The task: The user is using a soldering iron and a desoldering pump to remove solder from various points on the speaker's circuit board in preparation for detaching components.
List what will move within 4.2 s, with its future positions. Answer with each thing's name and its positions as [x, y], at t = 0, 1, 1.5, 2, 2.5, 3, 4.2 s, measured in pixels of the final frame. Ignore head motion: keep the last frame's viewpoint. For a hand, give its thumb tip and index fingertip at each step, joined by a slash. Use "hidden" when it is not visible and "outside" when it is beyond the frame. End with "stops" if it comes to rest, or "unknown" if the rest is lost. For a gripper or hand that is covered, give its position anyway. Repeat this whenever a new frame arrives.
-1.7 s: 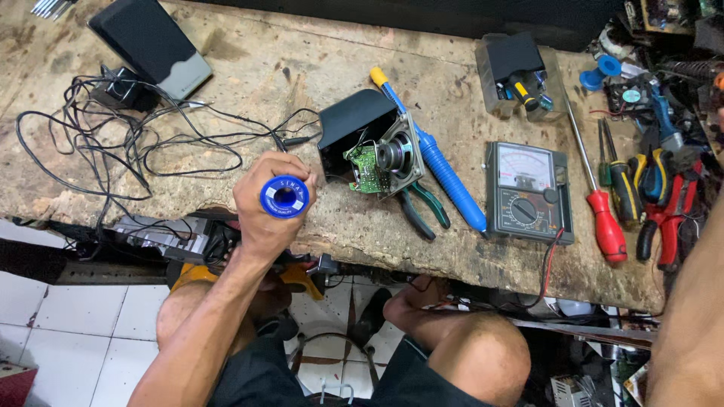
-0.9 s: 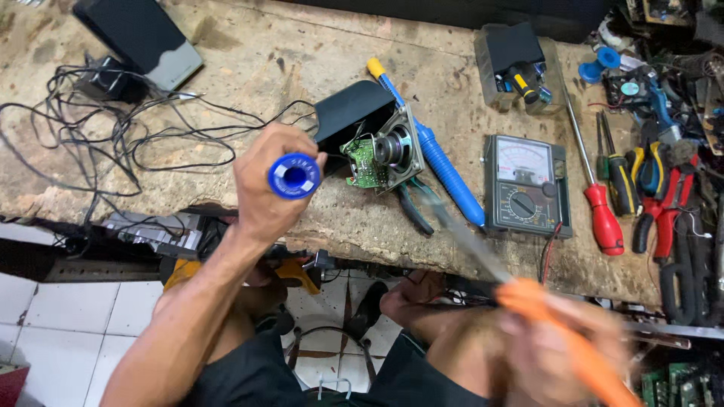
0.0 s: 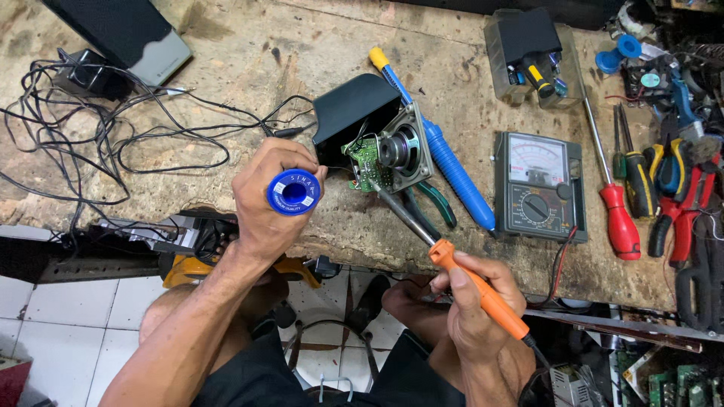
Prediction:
orange-handled soldering iron: [445, 254] [440, 251] [437, 253] [483, 269] [454, 249] [443, 246] [443, 244]
right hand: [457, 272]/[461, 259] [452, 268]/[456, 256] [445, 271]/[452, 259] [498, 309]/[508, 287] [470, 269]/[471, 253] [457, 267]/[459, 249] [456, 265]/[459, 249]

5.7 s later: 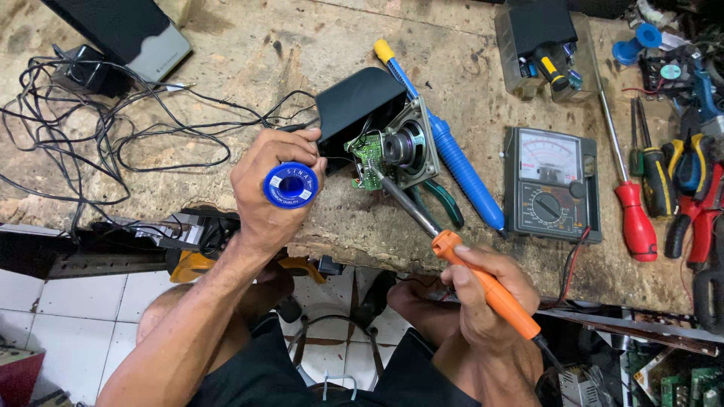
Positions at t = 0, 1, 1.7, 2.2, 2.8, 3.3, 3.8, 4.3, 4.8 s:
right hand: [460, 269]/[459, 252] [450, 260]/[455, 242] [445, 261]/[448, 246] [454, 262]/[456, 243] [448, 261]/[453, 243] [443, 261]/[446, 248] [449, 259]/[452, 246] [443, 258]/[445, 248] [444, 258]/[445, 247]

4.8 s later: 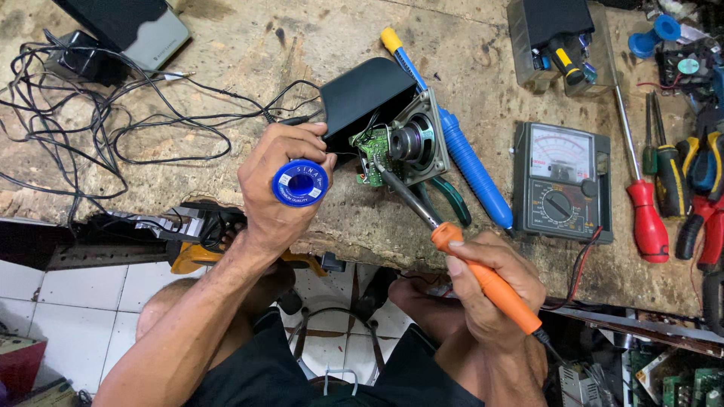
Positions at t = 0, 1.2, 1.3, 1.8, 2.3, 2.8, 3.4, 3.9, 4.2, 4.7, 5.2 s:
blue solder wire spool: [300, 183] [300, 182] [300, 182] [302, 182] [301, 180] [306, 184] [425, 157] [395, 135] [344, 180] [342, 200] [344, 230]
orange-handled soldering iron: [448, 237] [447, 235] [447, 236] [446, 237] [453, 237] [447, 249] [474, 275] [478, 279] [492, 287] [531, 182] [507, 132]
speaker driver panel with green circuit board: [400, 144] [400, 144] [400, 144] [400, 144] [400, 144] [389, 160] [410, 177] [425, 171] [432, 172] [423, 175] [409, 167]
left hand: [333, 153]/[321, 158] [333, 151]/[319, 155] [333, 151]/[321, 156] [334, 152]/[322, 156] [332, 150]/[320, 155] [338, 152]/[324, 157] [457, 153]/[439, 148] [449, 147]/[435, 130] [391, 171]/[372, 167] [372, 183]/[366, 177] [363, 223]/[354, 212]
right hand: [451, 259]/[453, 247] [450, 257]/[454, 243] [452, 258]/[453, 244] [449, 259]/[450, 242] [457, 260]/[461, 245] [454, 273]/[455, 257] [491, 300]/[488, 290] [497, 305]/[492, 289] [515, 313]/[507, 295] [469, 214]/[509, 179] [460, 168]/[481, 132]

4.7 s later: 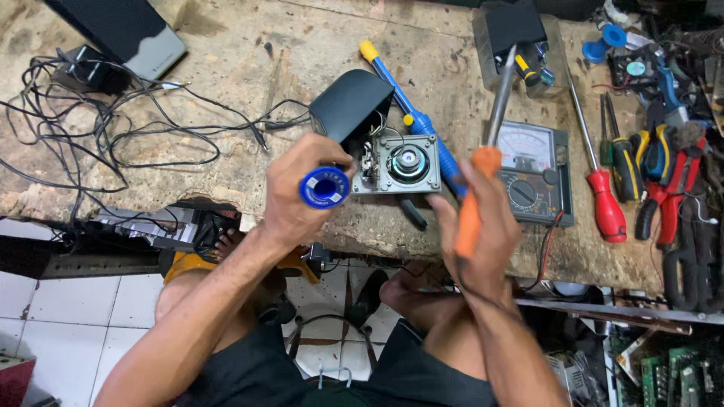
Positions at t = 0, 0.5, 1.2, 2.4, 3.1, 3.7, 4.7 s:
blue solder wire spool: [325, 188] [330, 220] [325, 224] [339, 215] [336, 216] [319, 229] [328, 211]
orange-handled soldering iron: [486, 162] [467, 123] [465, 135] [464, 149] [484, 229] [440, 299] [414, 238]
speaker driver panel with green circuit board: [397, 164] [386, 159] [387, 156] [384, 156] [371, 158] stops
left hand: [351, 171]/[346, 166] [347, 213]/[338, 203] [347, 204]/[334, 206] [353, 199]/[345, 193] [340, 190]/[329, 202] [319, 202]/[309, 217] [327, 183]/[316, 198]
right hand: [436, 194]/[468, 160] [430, 158]/[445, 123] [413, 166]/[430, 144] [413, 182]/[433, 161] [451, 274]/[468, 258] [450, 317]/[444, 312] [423, 256]/[427, 244]

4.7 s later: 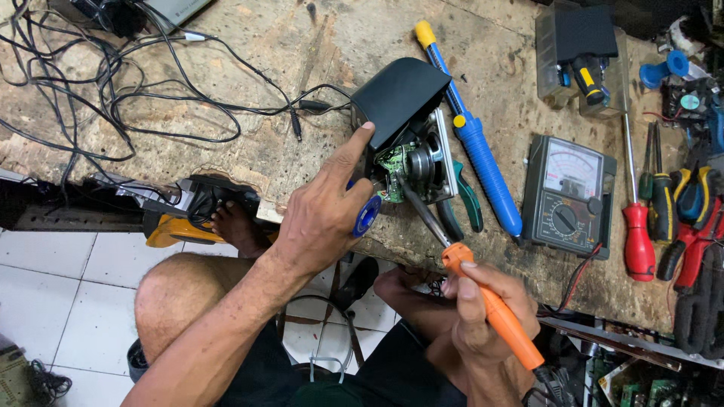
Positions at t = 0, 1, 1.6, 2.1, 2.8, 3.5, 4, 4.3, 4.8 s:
blue solder wire spool: [365, 215] [365, 216] [252, 101] [332, 27] [332, 36] stops
orange-handled soldering iron: [458, 259] [464, 259] [563, 196] [545, 160] outside [505, 376] [470, 388] outside [444, 356]
blue desoldering pump with yellow cap: [471, 128] [471, 128] [471, 128] [491, 128] [407, 344] outside [425, 402] [421, 386] [418, 389]
left hand: [372, 185]/[357, 200] [374, 187]/[356, 203] [306, 94]/[275, 100] [355, 63]/outside [403, 369]/[424, 337] [439, 379]/[467, 361] [410, 381]/[410, 369] outside/[413, 355] [393, 372]/[383, 365]
right hand: [468, 282]/[470, 267] [476, 280]/[479, 265] [515, 225]/[536, 199] [503, 192]/[514, 170] outside/[592, 378] outside outside outside outside/[450, 400]

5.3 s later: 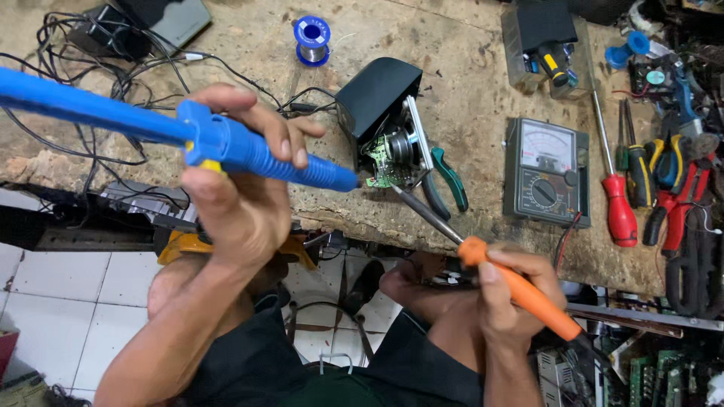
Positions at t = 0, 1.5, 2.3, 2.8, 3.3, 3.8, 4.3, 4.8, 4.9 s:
orange-handled soldering iron: [473, 252] [461, 240] [460, 239] [567, 299] [558, 349] [547, 332] [578, 335] [596, 335] [672, 355]
blue desoldering pump with yellow cap: [209, 137] [272, 138] [296, 134] [224, 120] [398, 311] [408, 321] [423, 329] [397, 301] [351, 255]
left hand: [199, 186]/[243, 109] [280, 166]/[294, 106] [314, 152]/[320, 106] [216, 146]/[264, 98] [387, 314]/[412, 284] [429, 362]/[405, 314] [439, 376]/[434, 312] [403, 308]/[402, 285] [377, 291]/[369, 257]
right hand: [488, 265]/[496, 256] [476, 252]/[485, 245] [475, 253]/[483, 245] [606, 342]/[602, 314] [584, 388]/[545, 364] [563, 397]/[551, 350] [559, 355]/[536, 320] [590, 393]/[580, 351] [670, 372]/[613, 343]

